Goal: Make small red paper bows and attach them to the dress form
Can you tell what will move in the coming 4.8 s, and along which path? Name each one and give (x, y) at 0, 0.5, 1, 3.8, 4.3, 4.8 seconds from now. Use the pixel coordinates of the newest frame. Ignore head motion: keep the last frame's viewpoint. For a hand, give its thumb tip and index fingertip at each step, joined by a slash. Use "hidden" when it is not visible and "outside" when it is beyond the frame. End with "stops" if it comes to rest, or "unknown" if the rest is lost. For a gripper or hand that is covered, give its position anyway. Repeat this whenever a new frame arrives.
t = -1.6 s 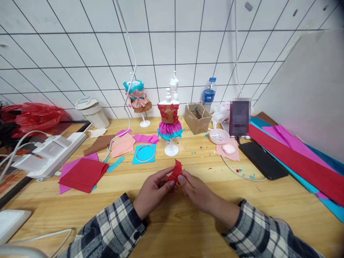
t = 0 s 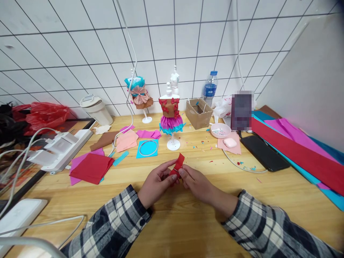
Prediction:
small red paper piece: (179, 162) (180, 160) (182, 156) (178, 166) stops
small red paper piece: hidden (168, 163) (174, 155) (173, 160) stops
black thread snips: hidden (182, 168) (196, 155) (204, 155) stops
thin white tape roll: (148, 148) (148, 148) (148, 148) (149, 153) (150, 153) (159, 147)
left hand: (179, 176)/(178, 160) (170, 165)/(167, 155) (184, 163)/(183, 152) (151, 160)/(156, 155) (152, 160)/(156, 156) (159, 154)/(160, 146)
right hand: (179, 169)/(180, 180) (183, 168)/(184, 177) (190, 164)/(190, 161) unknown

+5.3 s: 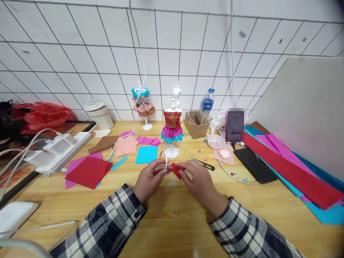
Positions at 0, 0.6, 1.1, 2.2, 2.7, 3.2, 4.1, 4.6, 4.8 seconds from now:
thin white tape roll: (163, 161) (170, 169) (169, 170) (171, 171) (138, 152) (143, 155) stops
short white tape strip: hidden hidden hidden hidden (176, 174) (177, 173) (179, 171) (178, 165) (178, 168)
left hand: (169, 169)/(166, 164) (176, 181)/(176, 172) (176, 182)/(175, 173) (170, 176)/(173, 177) (144, 154)/(147, 155) (159, 164)/(162, 163) (177, 173)/(177, 177) (175, 174)/(181, 165) (178, 175)/(182, 169)
right hand: (181, 172)/(176, 168) (177, 176)/(176, 169) (175, 175)/(174, 173) (182, 169)/(182, 171) (183, 178)/(180, 180) (182, 170)/(184, 175) (187, 165)/(188, 158) (183, 167)/(180, 166) (181, 167)/(179, 168)

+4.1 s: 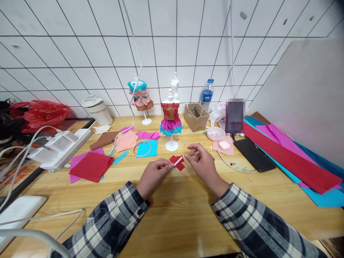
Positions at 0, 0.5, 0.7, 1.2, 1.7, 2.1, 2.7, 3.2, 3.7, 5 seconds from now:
left hand: (175, 164)/(176, 168) (173, 165)/(180, 157) (176, 166)/(181, 160) (172, 163)/(171, 164) (174, 164)/(173, 166) stops
right hand: (186, 156)/(187, 150) (181, 158)/(179, 157) (180, 158)/(178, 160) (175, 165)/(172, 162) (177, 164)/(175, 162) (178, 163)/(176, 164) (176, 165)/(174, 162) (177, 166)/(175, 163) (177, 166)/(175, 164) (178, 165)/(176, 165)

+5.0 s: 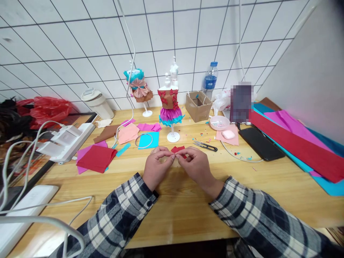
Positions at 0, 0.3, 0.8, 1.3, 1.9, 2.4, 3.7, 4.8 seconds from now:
short white tape strip: (175, 155) (177, 153) (183, 147) (205, 95) hidden hidden hidden hidden
left hand: (175, 156)/(175, 157) (176, 155)/(176, 155) (172, 159)/(169, 161) (171, 159)/(168, 162) (167, 156)/(164, 158) (170, 158)/(167, 159) (176, 163)/(176, 165) (201, 170)/(196, 166)
right hand: (178, 156)/(177, 156) (179, 151)/(179, 154) (186, 146)/(188, 147) (206, 94)/(206, 95) (184, 133)/(181, 129) (174, 158)/(173, 158) (186, 156)/(180, 146) (202, 153)/(201, 155)

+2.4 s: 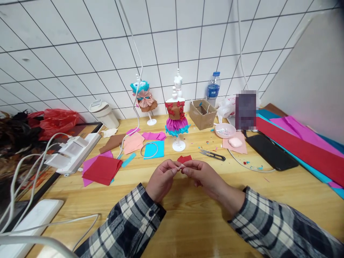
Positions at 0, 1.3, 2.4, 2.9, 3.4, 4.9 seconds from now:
small red paper piece: (183, 163) (183, 163) (183, 163) (183, 163) (194, 165) (183, 165)
left hand: (179, 169)/(176, 171) (185, 174)/(184, 176) (211, 182)/(205, 176) (215, 185)/(208, 175) (189, 168)/(192, 166) (182, 167)/(182, 169)
right hand: (183, 170)/(181, 168) (195, 166)/(188, 156) (210, 162)/(209, 164) (212, 161)/(211, 163) (259, 137)/(256, 134) (237, 146)/(233, 147)

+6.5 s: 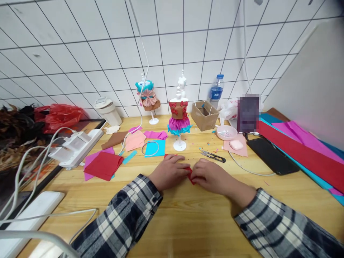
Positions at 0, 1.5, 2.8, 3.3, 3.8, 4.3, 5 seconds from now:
small red paper piece: (191, 174) (186, 167) (190, 169) (190, 170) (190, 170) (190, 171) (191, 173)

